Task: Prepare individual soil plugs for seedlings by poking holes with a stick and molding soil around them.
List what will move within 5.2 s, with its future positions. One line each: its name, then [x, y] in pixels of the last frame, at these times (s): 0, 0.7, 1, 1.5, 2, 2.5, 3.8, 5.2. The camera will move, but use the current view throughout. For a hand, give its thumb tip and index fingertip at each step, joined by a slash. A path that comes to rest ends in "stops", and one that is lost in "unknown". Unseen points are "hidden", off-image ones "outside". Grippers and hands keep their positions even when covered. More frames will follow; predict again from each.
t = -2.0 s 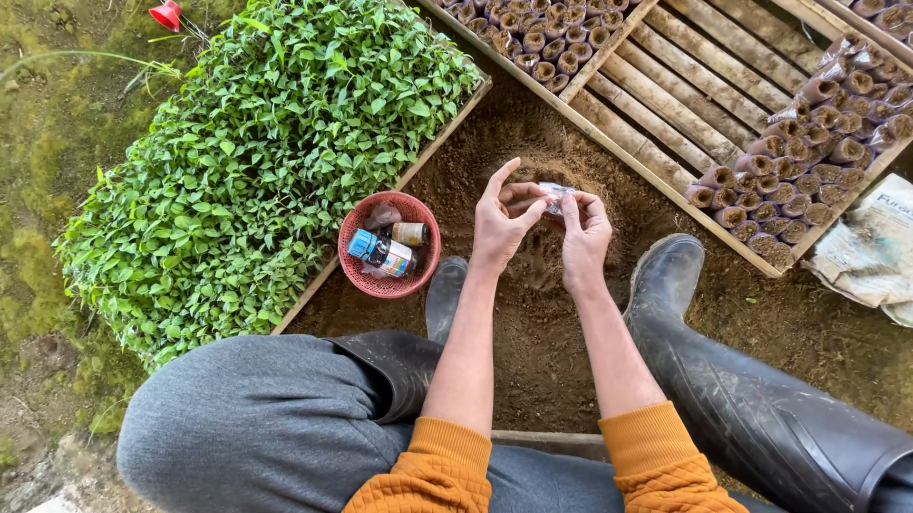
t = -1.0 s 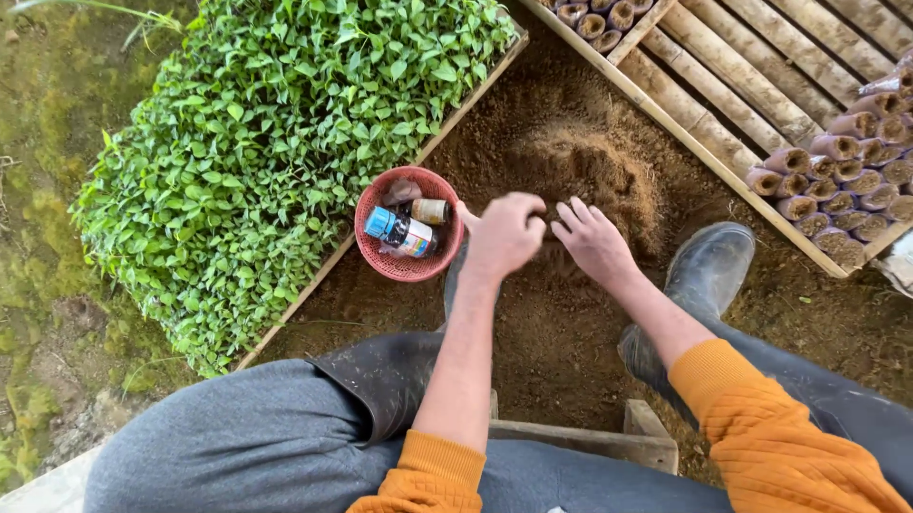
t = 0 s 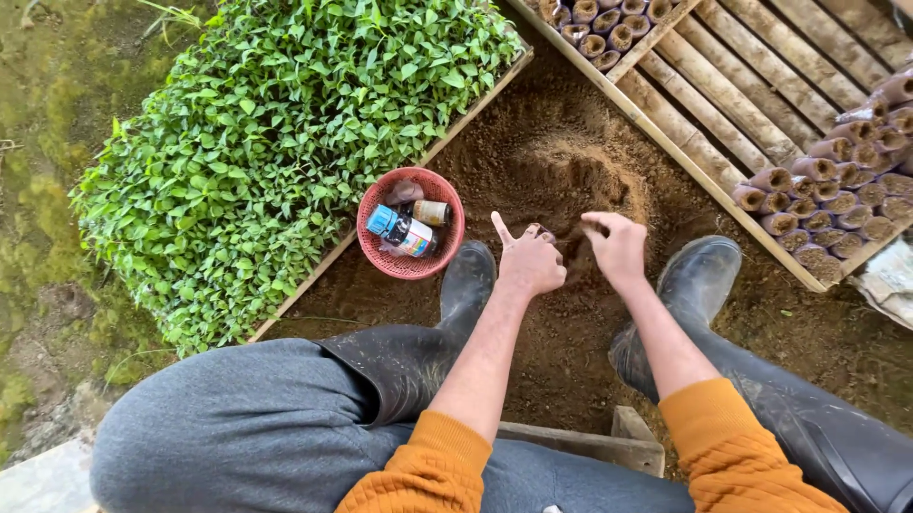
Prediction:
small plastic seedling tube: [544, 235] [535, 238] [548, 243] [535, 238] [544, 231] [552, 235] [544, 224] [561, 242]
right hand: [581, 224]/[580, 218] [574, 245]/[576, 236] [576, 231]/[573, 210] [577, 246]/[560, 233] [576, 276]/[598, 253] [561, 236]/[560, 217] [556, 271]/[590, 252] [575, 245]/[566, 227]

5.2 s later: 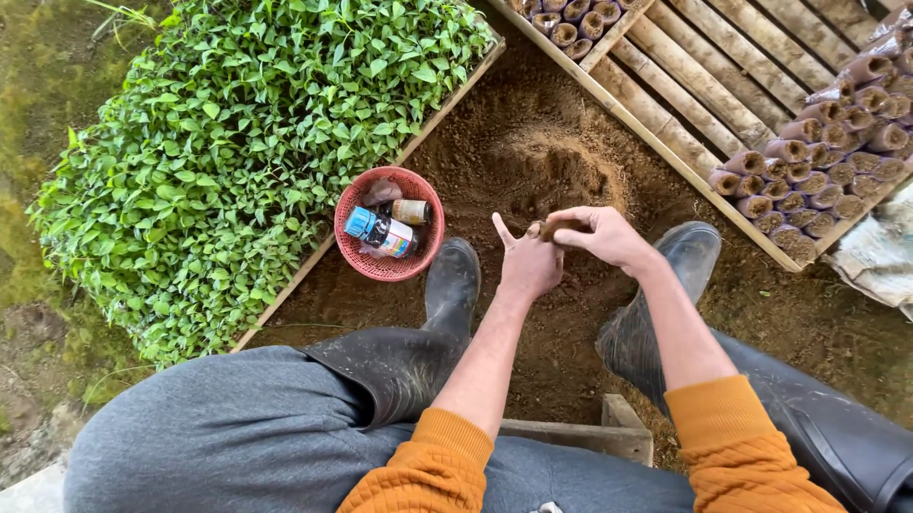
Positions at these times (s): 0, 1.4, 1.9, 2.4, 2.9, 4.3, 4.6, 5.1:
small plastic seedling tube: [542, 232] [506, 204] [521, 226] [525, 221] [521, 236] [489, 234] [494, 236] [529, 214]
left hand: [555, 254]/[556, 251] [530, 228]/[523, 229] [541, 255]/[531, 252] [549, 249]/[539, 242] [537, 262]/[534, 256] [514, 256]/[502, 254] [516, 262]/[506, 257] [529, 241]/[531, 231]
right hand: [556, 235]/[546, 217] [526, 251]/[515, 222] [565, 234]/[548, 228] [559, 275]/[585, 252] [545, 231]/[546, 225] [513, 244]/[494, 222] [529, 248]/[511, 233] [545, 213]/[536, 192]

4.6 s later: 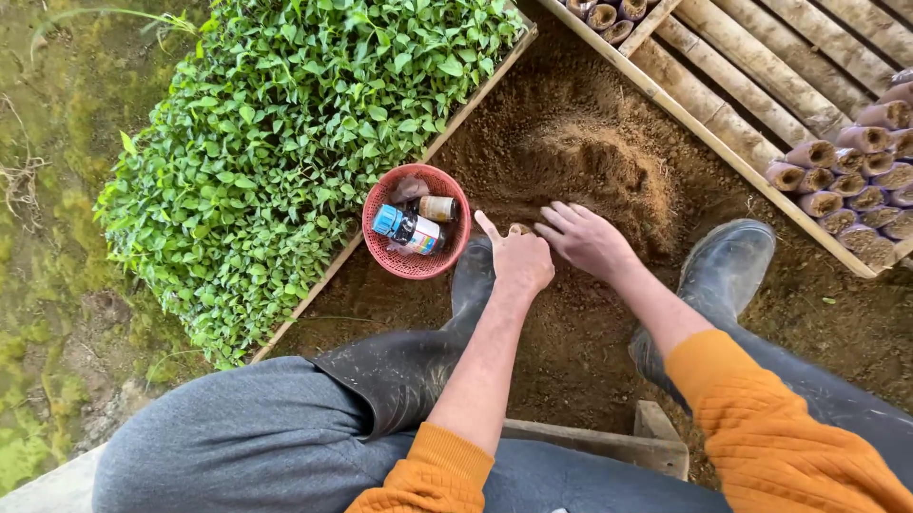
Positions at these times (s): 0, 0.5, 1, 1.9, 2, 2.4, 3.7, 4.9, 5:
small plastic seedling tube: [521, 231] [558, 208] [553, 212] [541, 212] [546, 212] [552, 212] [550, 215] [535, 217] [535, 219]
left hand: [542, 259]/[534, 252] [557, 237]/[561, 226] [554, 240]/[547, 239] [549, 244]/[540, 238] [551, 247]/[541, 241] [557, 242]/[549, 235] [561, 245]/[557, 239] [529, 196]/[548, 205] [528, 198]/[547, 207]
right hand: [558, 243]/[540, 227] [574, 208]/[565, 185] [588, 238]/[573, 226] [576, 245]/[564, 231] [581, 238]/[568, 227] [580, 227]/[556, 213] [583, 232]/[562, 214] [556, 236]/[548, 229] [565, 229]/[555, 223]

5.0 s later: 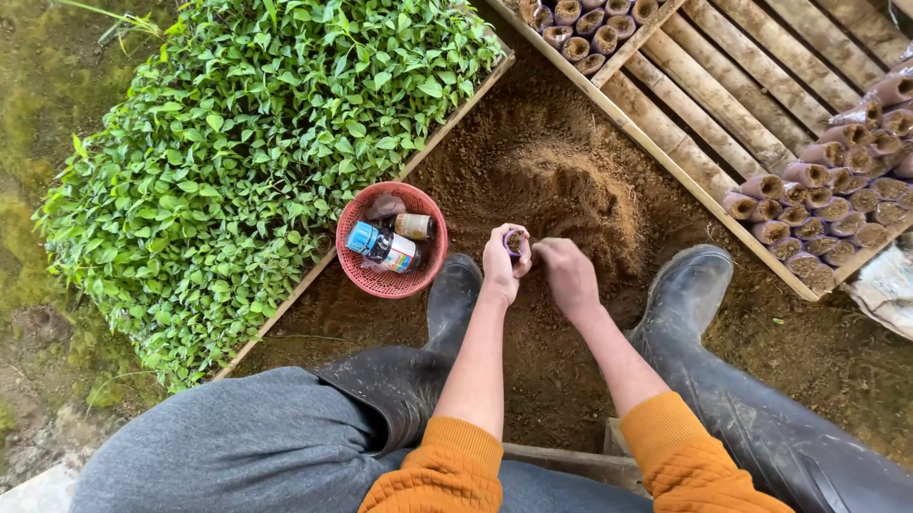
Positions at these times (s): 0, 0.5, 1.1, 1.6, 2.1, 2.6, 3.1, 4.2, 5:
small plastic seedling tube: [515, 244] [534, 246] [562, 231] [553, 224] [552, 233] [533, 234] [519, 236] [557, 234] [553, 238]
left hand: [509, 223]/[527, 233] [535, 231]/[555, 234] [551, 213]/[573, 216] [544, 205]/[563, 211] [544, 209]/[561, 225] [528, 209]/[545, 226] [513, 214]/[529, 234] [553, 211]/[568, 224] [552, 216]/[565, 225]
right hand: [544, 254]/[534, 248] [537, 245]/[540, 231] [557, 250]/[564, 240] [559, 241]/[569, 226] [545, 250]/[554, 241] [582, 237]/[575, 220] [568, 245]/[560, 235] [555, 254]/[560, 242] [548, 258]/[550, 236]

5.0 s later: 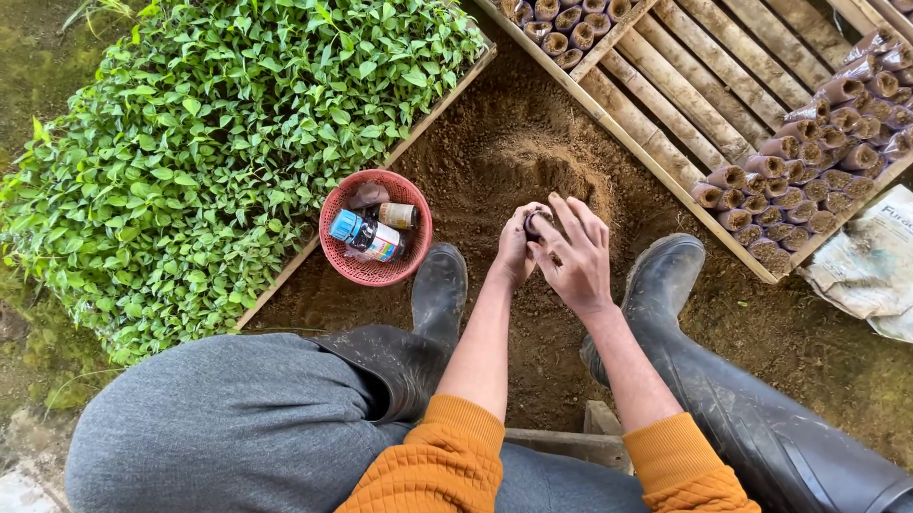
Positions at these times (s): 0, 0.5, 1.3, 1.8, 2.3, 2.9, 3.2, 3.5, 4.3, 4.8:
small plastic seedling tube: [535, 225] [528, 224] [525, 225] [535, 229] [534, 230] [500, 228] [514, 230] [517, 226] stops
left hand: [534, 204]/[546, 213] [529, 205]/[543, 212] [522, 211]/[534, 223] [530, 207]/[541, 221] [531, 211]/[541, 224] [496, 210]/[507, 224] [515, 212]/[518, 223] [519, 206]/[534, 214] [523, 210]/[530, 222] [518, 213]/[532, 223]
right hand: [531, 242]/[533, 220] [521, 242]/[524, 218] [532, 236]/[532, 218] [545, 220]/[547, 222] [559, 210]/[553, 208] [547, 234]/[539, 229] [513, 227]/[516, 208] [518, 241]/[522, 212] [514, 250]/[514, 218] [516, 250]/[519, 223]

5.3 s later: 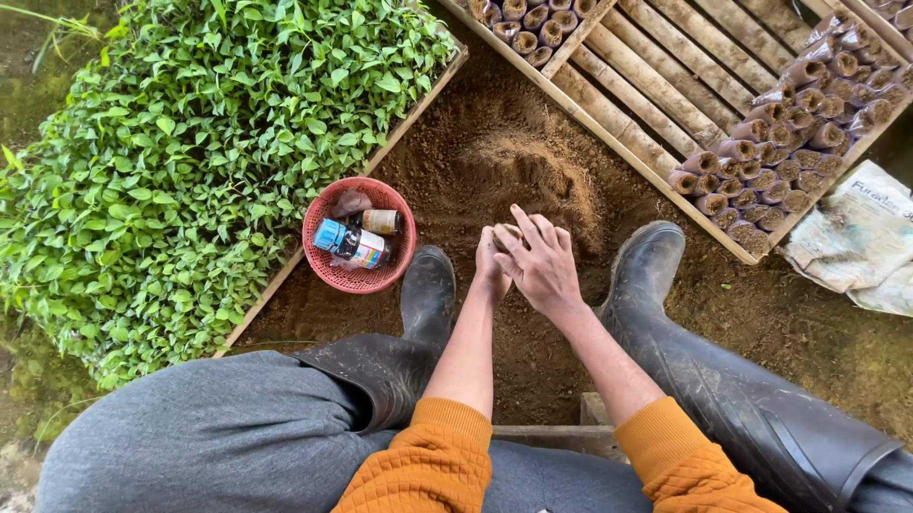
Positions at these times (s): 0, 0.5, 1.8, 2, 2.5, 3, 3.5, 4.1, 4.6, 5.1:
small plastic seedling tube: [505, 239] [522, 240] [718, 145] [719, 144] [727, 140] [730, 136] hidden hidden hidden hidden
left hand: [498, 224]/[522, 238] [497, 215]/[523, 238] [554, 278]/[508, 220] [554, 279]/[506, 220] [553, 277]/[503, 218] [553, 275]/[504, 218] [477, 223]/[471, 204] [442, 210]/[441, 201] [251, 237]/[258, 231] [351, 267]/[350, 256]
right hand: [496, 258]/[499, 229] [515, 250]/[516, 226] [704, 158]/[705, 138] [706, 159]/[702, 142] [722, 137]/[703, 136] [748, 87]/[743, 71] [504, 271]/[545, 255] [487, 235]/[499, 214] [333, 263]/[321, 212] [348, 264]/[341, 206]

